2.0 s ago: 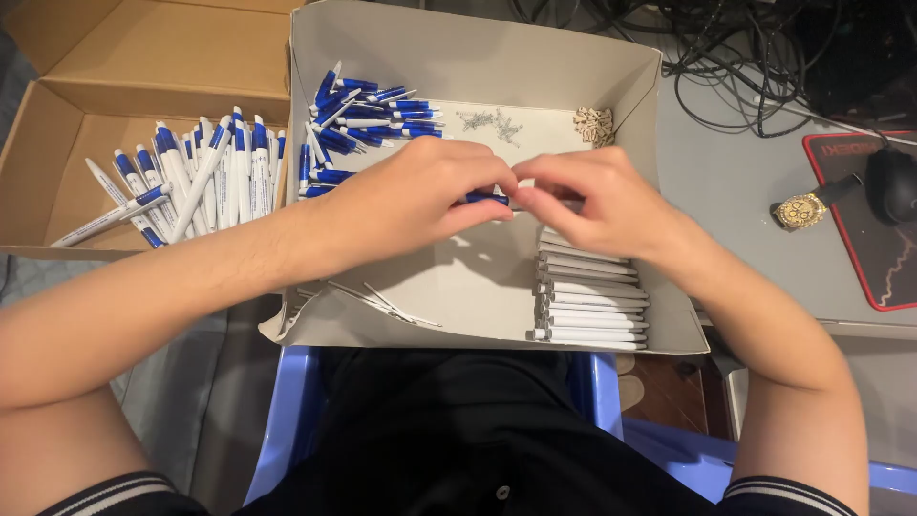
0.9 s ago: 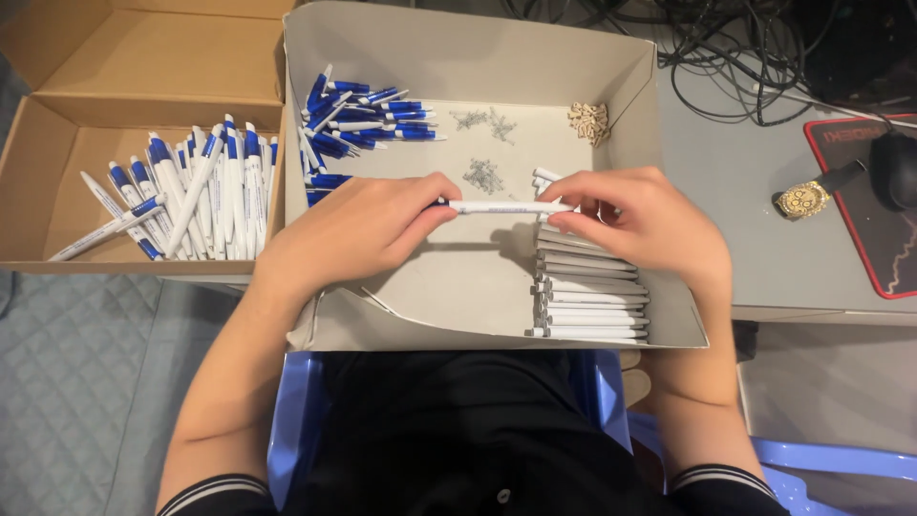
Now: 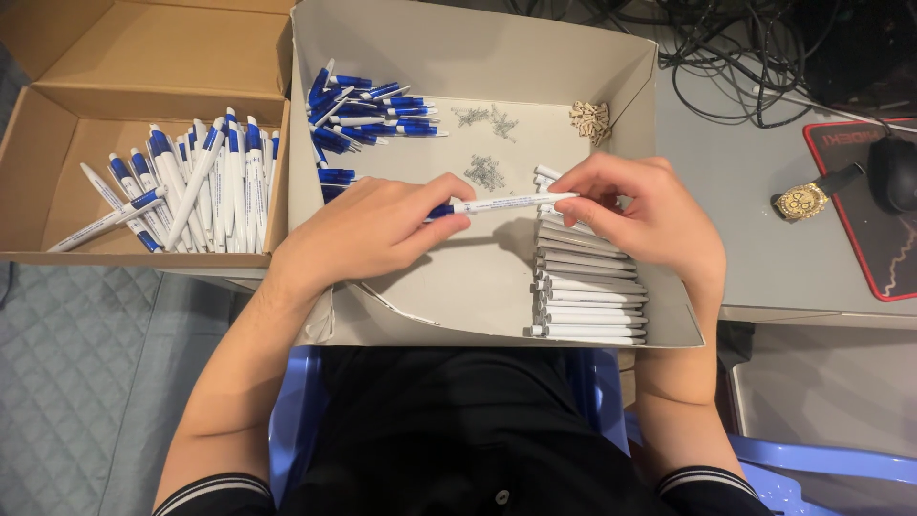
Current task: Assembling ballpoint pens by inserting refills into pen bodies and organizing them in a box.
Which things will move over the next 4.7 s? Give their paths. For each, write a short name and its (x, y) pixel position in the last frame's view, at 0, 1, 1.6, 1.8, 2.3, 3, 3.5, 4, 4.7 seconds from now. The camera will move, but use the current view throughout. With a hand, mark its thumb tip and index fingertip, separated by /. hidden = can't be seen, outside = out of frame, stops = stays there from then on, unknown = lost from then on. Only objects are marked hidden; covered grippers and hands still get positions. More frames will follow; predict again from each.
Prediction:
white pen with blue top: (499, 204) (488, 213) (485, 215) (481, 212) (487, 206) (483, 209) (482, 210) (484, 213) (491, 213)
left hand: (461, 222)/(464, 214) (461, 243)/(467, 212) (460, 237)/(462, 218) (457, 227)/(462, 213) (458, 214)/(456, 229) (463, 233)/(466, 218) (462, 232)/(466, 216) (464, 221)/(474, 225) (461, 216)/(475, 229)
right hand: (562, 203)/(552, 197) (562, 201)/(549, 221) (554, 198)/(563, 238) (557, 198)/(560, 236) (558, 208)/(538, 197) (559, 204)/(540, 215) (559, 197)/(550, 223) (564, 198)/(549, 221) (558, 210)/(535, 215)

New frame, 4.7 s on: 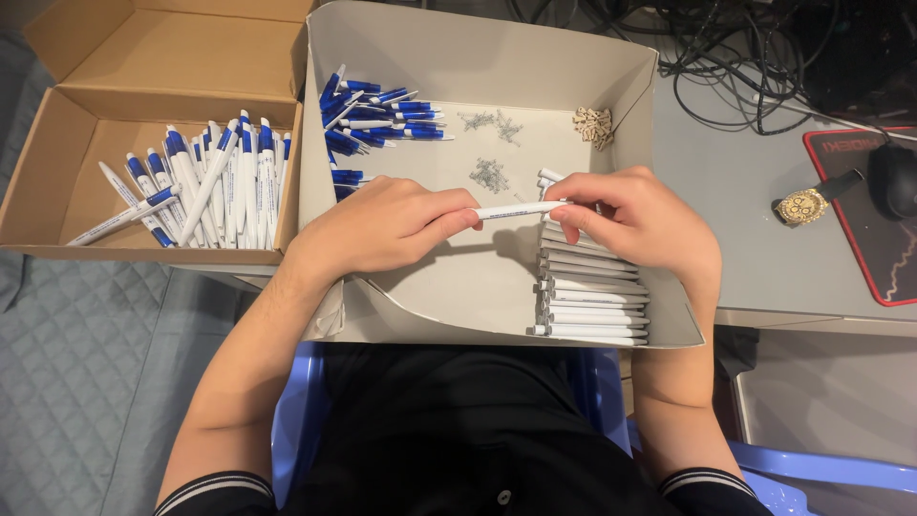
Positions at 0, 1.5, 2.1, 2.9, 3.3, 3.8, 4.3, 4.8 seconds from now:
left hand: (467, 214)/(480, 228) (474, 229)/(462, 242) (471, 219)/(475, 240) (471, 215)/(479, 234) (471, 217)/(478, 233) (474, 221)/(484, 233) (479, 240)/(483, 237) (479, 231)/(472, 246)
right hand: (561, 209)/(539, 214) (556, 217)/(540, 216) (556, 214)/(539, 226) (560, 218)/(567, 248) (556, 218)/(578, 254) (557, 217)/(589, 262) (563, 208)/(577, 257) (557, 229)/(540, 227)

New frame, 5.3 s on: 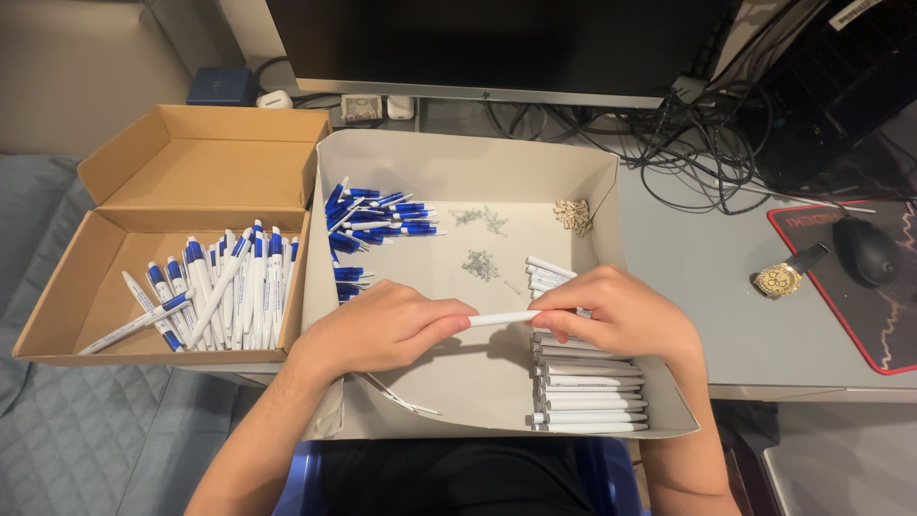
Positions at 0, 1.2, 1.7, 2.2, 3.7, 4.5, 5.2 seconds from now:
white pen with blue top: (487, 320) (483, 319) (487, 321) (482, 325) (479, 327) (471, 309) (228, 229)
left hand: (464, 320)/(463, 339) (467, 329)/(444, 346) (465, 321)/(450, 344) (470, 341)/(466, 340) (469, 346)/(469, 337) (452, 315)/(462, 296) (220, 197)/(223, 164)
right hand: (538, 313)/(533, 334) (536, 319)/(525, 329) (530, 318)/(544, 342) (530, 315)/(564, 351) (532, 322)/(569, 353) (534, 322)/(564, 351) (538, 327)/(528, 337)

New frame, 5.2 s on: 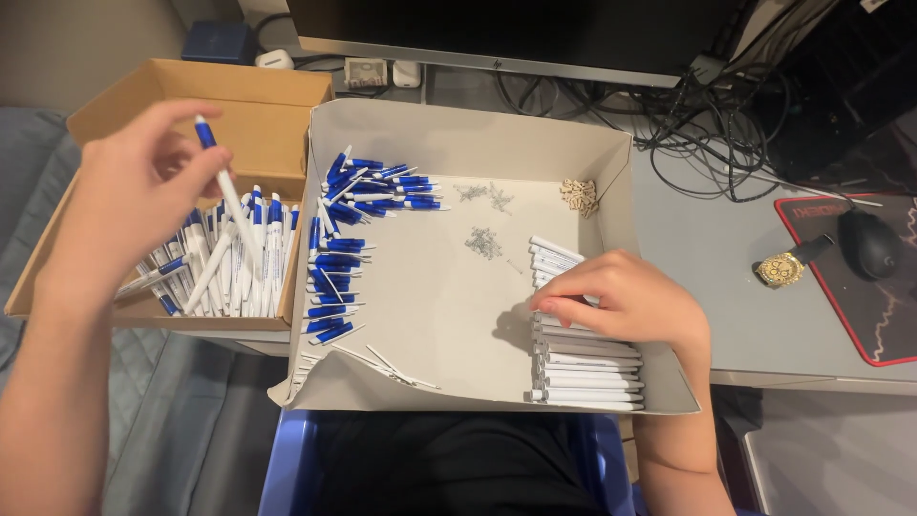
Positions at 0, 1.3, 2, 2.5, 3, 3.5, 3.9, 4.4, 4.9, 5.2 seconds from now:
thin white ink refill: hidden hidden (413, 373) (434, 329) (513, 268) (517, 268) (525, 238) (518, 289) (514, 282) (511, 279)
left hand: (221, 156)/(223, 121) (394, 348)/(396, 333) (394, 370)/(386, 365) (432, 319)/(420, 321) (510, 253)/(509, 242) (509, 253)/(501, 250) (521, 241)/(517, 231) (513, 294)/(515, 278) (504, 287)/(510, 277) (473, 285)/(486, 279)
right hand: (544, 305)/(531, 314) (547, 300)/(538, 319) (546, 297)/(546, 319) (545, 297)/(547, 318) (545, 299)/(553, 319) (547, 297)/(557, 319) (552, 288)/(560, 311) (545, 300)/(550, 315) (558, 288)/(558, 303) (557, 286)/(555, 301)

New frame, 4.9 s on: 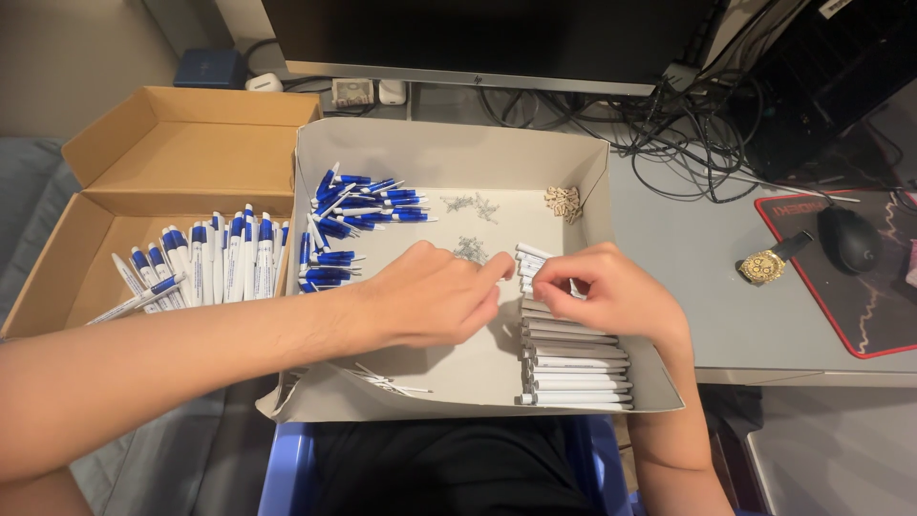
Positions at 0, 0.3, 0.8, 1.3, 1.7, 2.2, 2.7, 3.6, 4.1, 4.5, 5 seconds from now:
thin white ink refill: (498, 287) (497, 284) (499, 292) (499, 293) (507, 297) (504, 294) (504, 294) hidden hidden hidden (540, 204)
white pen barrel: hidden hidden hidden hidden hidden hidden hidden hidden (561, 260) (559, 252) (561, 232)
left hand: (487, 291)/(493, 281) (459, 291)/(472, 285) (459, 299)/(464, 294) (462, 301)/(465, 296) (472, 301)/(472, 296) (470, 297)/(472, 293) (472, 296)/(475, 290) (504, 287)/(490, 291) (531, 245)/(535, 243) (528, 243)/(530, 245) (526, 230)/(529, 220)
right hand: (540, 290)/(541, 306) (539, 288)/(538, 303) (538, 291)/(534, 307) (539, 293)/(535, 309) (537, 294)/(535, 311) (540, 292)/(538, 310) (542, 292)/(541, 311) (411, 306)/(444, 327) (310, 358)/(301, 374) (281, 356)/(266, 377) (253, 408)/(233, 436)

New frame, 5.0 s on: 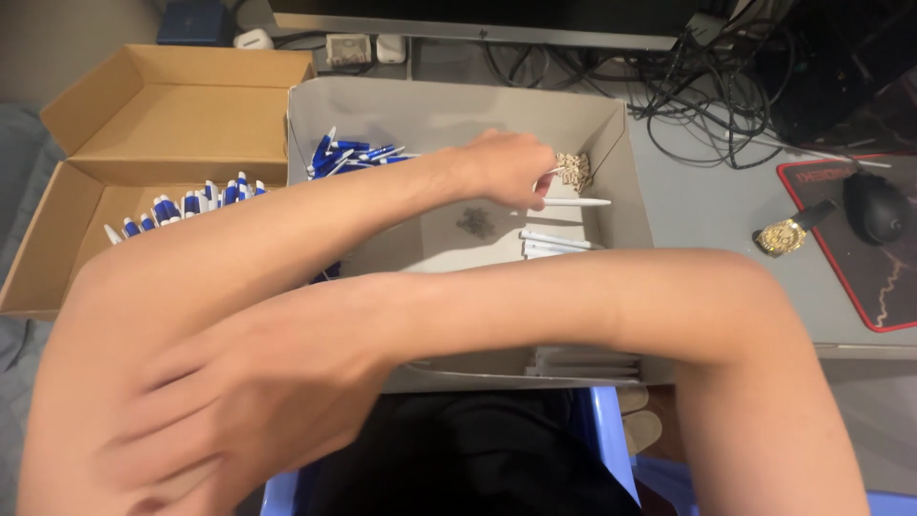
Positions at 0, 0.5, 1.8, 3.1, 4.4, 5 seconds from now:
thin white ink refill: (549, 172) (496, 172) hidden hidden hidden hidden
white pen barrel: (570, 202) (533, 196) (519, 204) (521, 280) (486, 290) (486, 291)
left hand: (534, 200)/(536, 190) (502, 210)/(495, 202) (455, 250)/(441, 222) (464, 258)/(513, 255) (331, 225)/(337, 221) (388, 221)/(392, 212)
right hand: (250, 393)/(229, 422) (535, 150)/(511, 158) (553, 209)/(537, 197) (499, 291)/(480, 280) (487, 303)/(502, 306) (483, 307)/(501, 309)

